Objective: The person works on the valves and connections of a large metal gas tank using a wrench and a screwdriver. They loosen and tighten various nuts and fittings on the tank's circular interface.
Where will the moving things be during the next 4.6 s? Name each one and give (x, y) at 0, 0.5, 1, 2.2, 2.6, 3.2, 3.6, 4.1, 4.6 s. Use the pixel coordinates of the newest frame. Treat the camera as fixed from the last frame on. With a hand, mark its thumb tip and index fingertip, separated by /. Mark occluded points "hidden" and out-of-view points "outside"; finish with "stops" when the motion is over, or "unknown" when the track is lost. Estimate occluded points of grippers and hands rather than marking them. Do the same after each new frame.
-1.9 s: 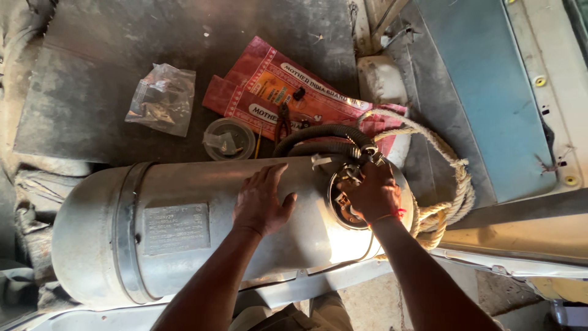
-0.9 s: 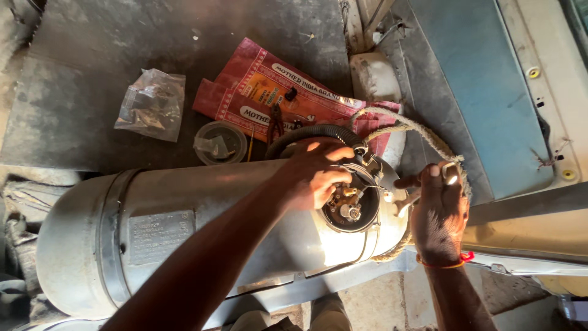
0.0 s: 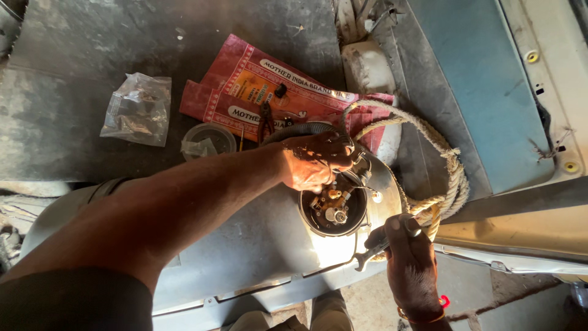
open-ended steel wrench: (379, 247) (377, 257) (374, 265) (378, 266) (381, 273) (387, 247) (391, 247) (391, 243) (367, 163)
left hand: (313, 180)/(320, 167) (324, 192)/(335, 175) (316, 188)/(317, 178) (323, 186)/(326, 182) (320, 183)/(316, 178) (324, 182)/(329, 176) (321, 183)/(319, 173) (319, 181)/(316, 173) (309, 190)/(295, 158)
right hand: (398, 222)/(382, 232) (394, 225)/(382, 238) (386, 230)/(375, 245) (379, 223)/(377, 242) (377, 226)/(375, 245) (406, 225)/(384, 234) (412, 222)/(386, 232) (421, 222)/(394, 231) (377, 155)/(368, 154)

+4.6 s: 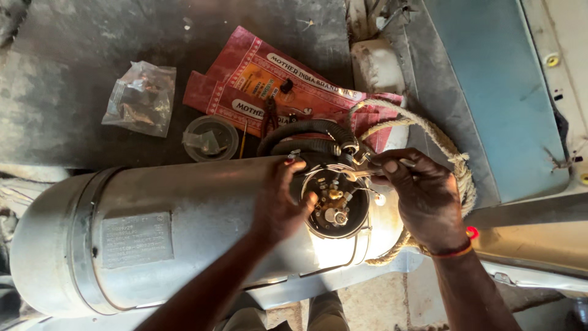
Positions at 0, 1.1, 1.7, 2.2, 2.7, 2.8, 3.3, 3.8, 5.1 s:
open-ended steel wrench: (377, 171) (340, 186) (339, 192) (344, 193) (323, 149) (296, 134) hidden hidden hidden
yellow-shafted screwdriver: (243, 144) (243, 144) (243, 144) (243, 144) (243, 144) (243, 144) (243, 144) (250, 145) (363, 184)
left hand: (315, 195)/(302, 161) (320, 195)/(316, 173) (318, 195)/(315, 169) (319, 193)/(314, 165) (316, 194)/(315, 166) (314, 193)/(312, 166) (303, 187)/(306, 161) (291, 187)/(296, 163) (319, 184)/(316, 160)
right hand: (388, 164)/(379, 162) (352, 162)/(349, 182) (368, 165)/(358, 185) (366, 173)/(356, 192) (328, 138)/(339, 124) (298, 132)/(302, 122) (261, 132)/(264, 128) (265, 137)/(248, 131) (376, 186)/(374, 176)

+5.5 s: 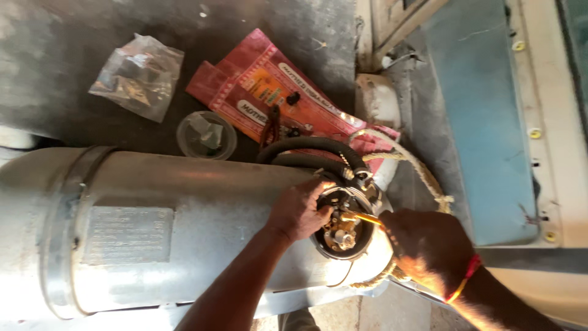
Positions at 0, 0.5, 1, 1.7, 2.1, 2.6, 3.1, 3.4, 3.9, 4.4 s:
yellow-shafted screwdriver: (375, 221) (365, 215) (364, 217) (351, 208) (375, 212) (359, 226) (350, 200) (372, 197) (404, 258) (408, 274)
left hand: (331, 207)/(332, 184) (332, 208)/(333, 183) (330, 208)/(331, 183) (328, 207)/(333, 179) (327, 207)/(334, 180) (325, 207)/(334, 178) (324, 205)/(335, 179) (321, 207)/(333, 180) (336, 204)/(350, 203) (344, 212)/(345, 209)
right hand: (388, 228)/(385, 223) (380, 221)/(376, 211) (374, 218)/(376, 211) (358, 214)/(362, 212) (386, 212)/(386, 209) (373, 234)/(375, 231) (367, 189)/(367, 183) (390, 205)/(390, 201) (419, 274)/(422, 267) (424, 301)/(425, 295)

